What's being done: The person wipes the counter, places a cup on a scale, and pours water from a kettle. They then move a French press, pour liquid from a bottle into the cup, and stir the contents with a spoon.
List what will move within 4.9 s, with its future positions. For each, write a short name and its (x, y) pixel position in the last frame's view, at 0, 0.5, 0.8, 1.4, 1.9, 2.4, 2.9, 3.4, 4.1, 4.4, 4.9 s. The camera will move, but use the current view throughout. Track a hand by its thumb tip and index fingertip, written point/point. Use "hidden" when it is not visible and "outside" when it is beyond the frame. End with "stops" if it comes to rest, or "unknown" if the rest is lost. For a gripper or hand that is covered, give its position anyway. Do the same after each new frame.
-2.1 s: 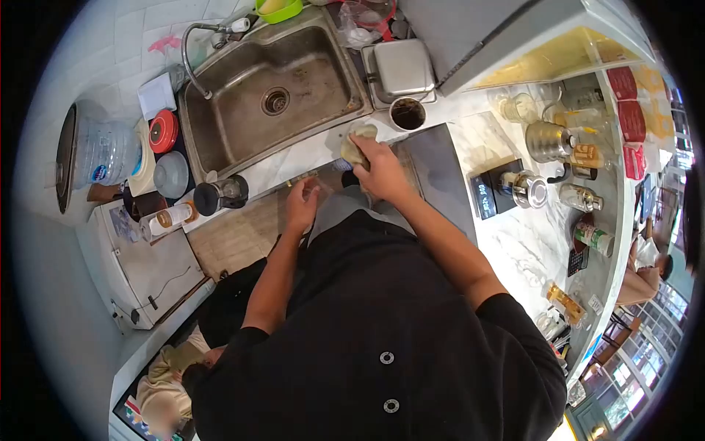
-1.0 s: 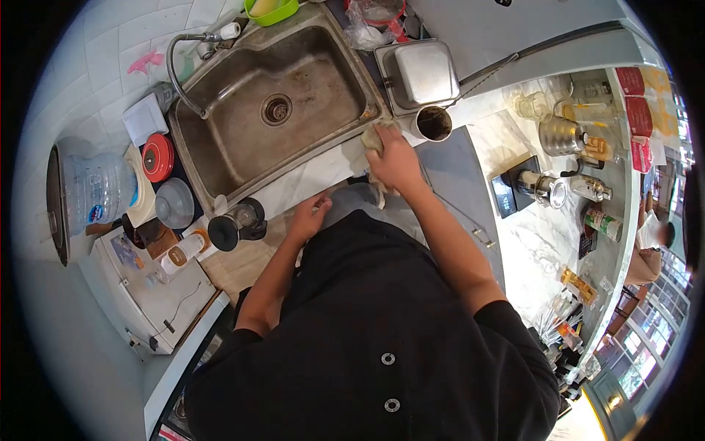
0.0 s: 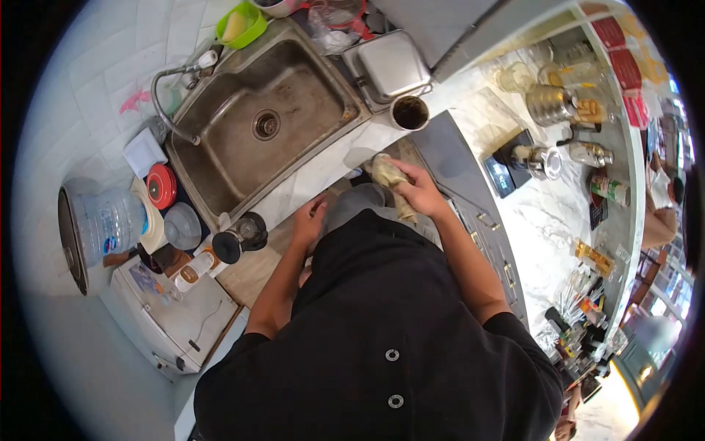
beige wiping cloth: (388, 174) (509, 235) (548, 237) (548, 200) (549, 197) (547, 207) stops
small round metal lid: (550, 163) (550, 163) (550, 163) (550, 163) (550, 163) (550, 163) (553, 163) (562, 163) (561, 178) (555, 170) (553, 169)
left hand: (325, 204)/(324, 195) (421, 195)/(419, 183) (457, 202)/(457, 190) (495, 161)/(496, 151) (504, 154)/(505, 144) (531, 161)/(536, 146) (535, 171)/(535, 157) (534, 171)/(534, 162) (522, 137)/(520, 132) (509, 127)/(506, 123) (507, 132)/(503, 126)
right hand: (396, 189)/(382, 163) (507, 243)/(506, 219) (540, 240)/(548, 225) (534, 203)/(549, 191) (534, 202)/(551, 191) (572, 185)/(581, 179) (550, 183)/(568, 157) (558, 178)/(576, 155) (556, 179)/(568, 174) (549, 172)/(560, 166) (544, 170)/(556, 165)

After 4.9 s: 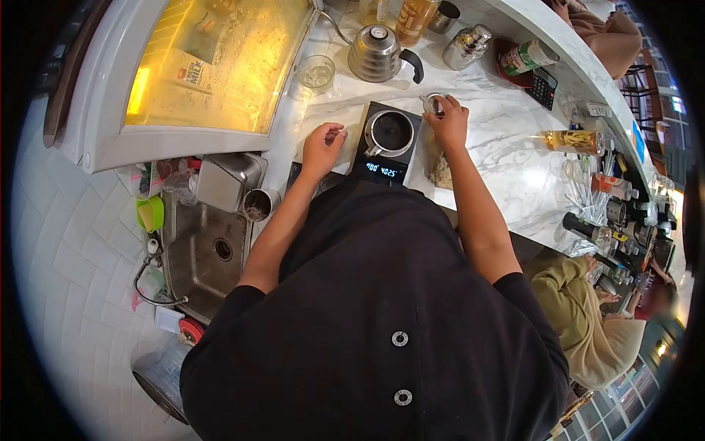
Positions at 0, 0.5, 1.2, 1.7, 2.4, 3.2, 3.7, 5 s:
steel gooseneck kettle: (376, 54) (376, 54) (375, 55) (403, 60) (473, 103) (488, 128) (488, 129) (494, 136)
left hand: (345, 133)/(341, 128) (338, 137)/(335, 130) (338, 154)/(334, 145) (336, 160)/(331, 152) (347, 153)/(343, 144) (352, 152)/(348, 143) stops
right hand: (428, 116)/(436, 98) (431, 104)/(441, 88) (398, 57)/(404, 73) (437, 61)/(443, 79) (522, 93)/(528, 113) (524, 116)/(535, 135) (527, 119)/(537, 137) (534, 126)/(543, 145)

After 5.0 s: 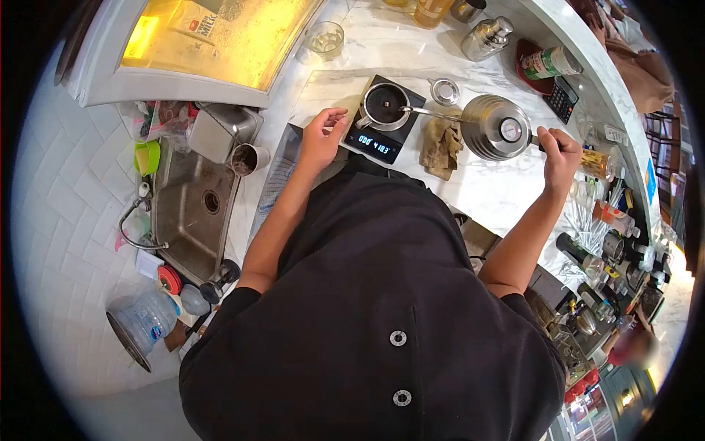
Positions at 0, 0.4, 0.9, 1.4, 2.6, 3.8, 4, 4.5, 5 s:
steel gooseneck kettle: (495, 128) (485, 121) (490, 128) (488, 98) (399, 32) (391, 36) stops
left hand: (345, 120)/(345, 113) (345, 118)/(344, 111) (346, 118)/(344, 110) (335, 115)/(333, 109) (340, 114)/(335, 108) (331, 136)/(328, 127) (317, 151)/(314, 141) (325, 184)/(322, 174) (284, 221)/(282, 209)
right hand: (540, 128)/(547, 150) (530, 120)/(539, 143) (538, 129)/(541, 149) (544, 102)/(540, 115) (432, 23)/(437, 48) (432, 44)/(440, 42) (459, 60)/(460, 56) (434, 115)/(438, 109) (337, 183)/(341, 176)

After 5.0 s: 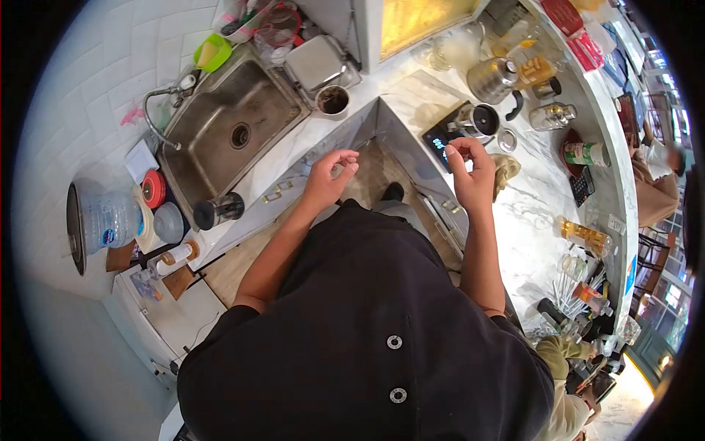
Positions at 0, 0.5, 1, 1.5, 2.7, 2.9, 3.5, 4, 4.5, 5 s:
glass French press with black lid: (217, 211) (217, 211) (217, 211) (219, 211) (193, 146) (199, 122) outside hidden hidden hidden
left hand: (354, 168)/(356, 157) (251, 190)/(251, 177) (180, 211)/(176, 204) (189, 207)/(195, 198) (200, 176)/(174, 144) (208, 154)/(178, 122) (187, 26)/(163, 5) unknown
right hand: (449, 148)/(452, 146) (318, 169)/(322, 169) (233, 212)/(235, 198) (226, 217)/(232, 210) (191, 143)/(204, 152) (201, 122)/(213, 116) outside unknown

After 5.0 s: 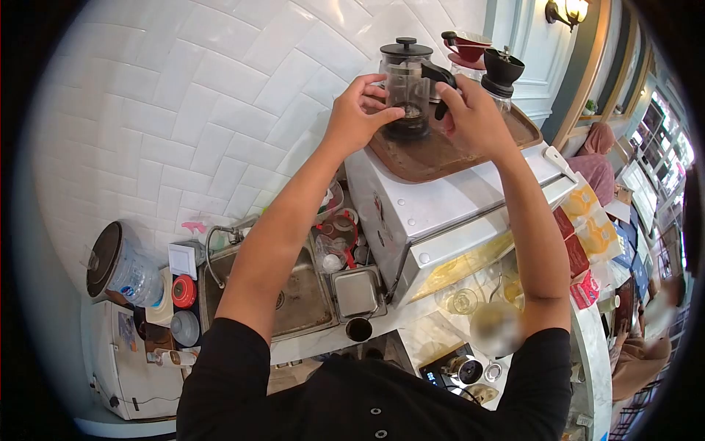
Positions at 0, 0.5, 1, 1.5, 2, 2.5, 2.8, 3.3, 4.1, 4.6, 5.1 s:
glass French press with black lid: (407, 90) (455, 92) (462, 88) (461, 91) (461, 91) (461, 91) hidden hidden hidden hidden hidden
clear plastic bottle with pale cap: (170, 358) (170, 358) (170, 358) (170, 358) (170, 358) (170, 358) (170, 358) (170, 358) (180, 361) (290, 399) (381, 422)
left hand: (401, 113)/(383, 79) (446, 112)/(433, 80) (415, 109)/(411, 90) (310, 209)/(305, 192) (264, 340)/(259, 330) (244, 373)/(242, 364) (233, 386)/(229, 381) (174, 372)/(155, 363) (186, 372)/(174, 352) (281, 431)/(283, 396) outside/(384, 421)
right hand: (439, 86)/(446, 101) (492, 92)/(492, 107) (493, 90)/(493, 104) (467, 113)/(485, 100) (266, 312)/(275, 289) (237, 335)/(244, 326) (247, 342)/(253, 339) (220, 356)/(227, 351) (210, 386)/(208, 360) (291, 418)/(305, 398) (355, 432)/(385, 419)

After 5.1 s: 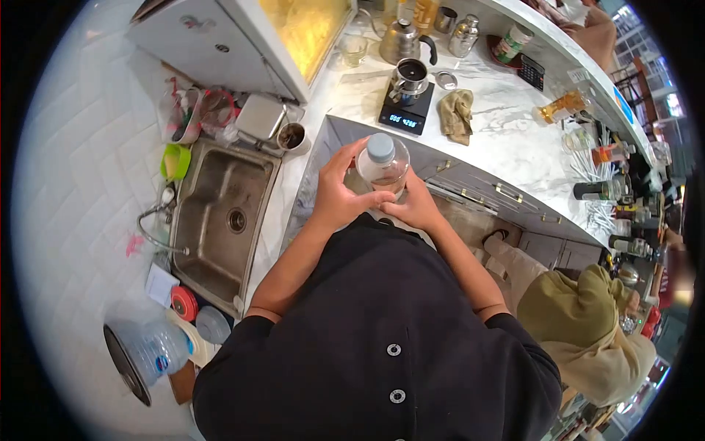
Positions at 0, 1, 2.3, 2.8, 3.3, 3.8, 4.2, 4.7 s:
small round metal lid: (446, 80) (446, 80) (446, 80) (446, 80) (446, 80) (446, 80) (439, 83) (434, 89)
clear plastic bottle with pale cap: (383, 164) (490, 47) (443, 35) stops
left hand: (392, 197)/(372, 142) (365, 92)/(358, 87) (370, 97)/(369, 89) (369, 98)/(367, 90) (384, 90)/(382, 81) (389, 94)/(384, 84) (377, 100)/(371, 92) (381, 102)/(375, 96)
right hand: (381, 206)/(387, 164) (469, 57)/(489, 46) (442, 51)/(451, 48) (438, 45)/(439, 45) (460, 75)/(458, 75) (454, 79)/(460, 72) (443, 87)/(443, 65) (439, 96)/(437, 72)

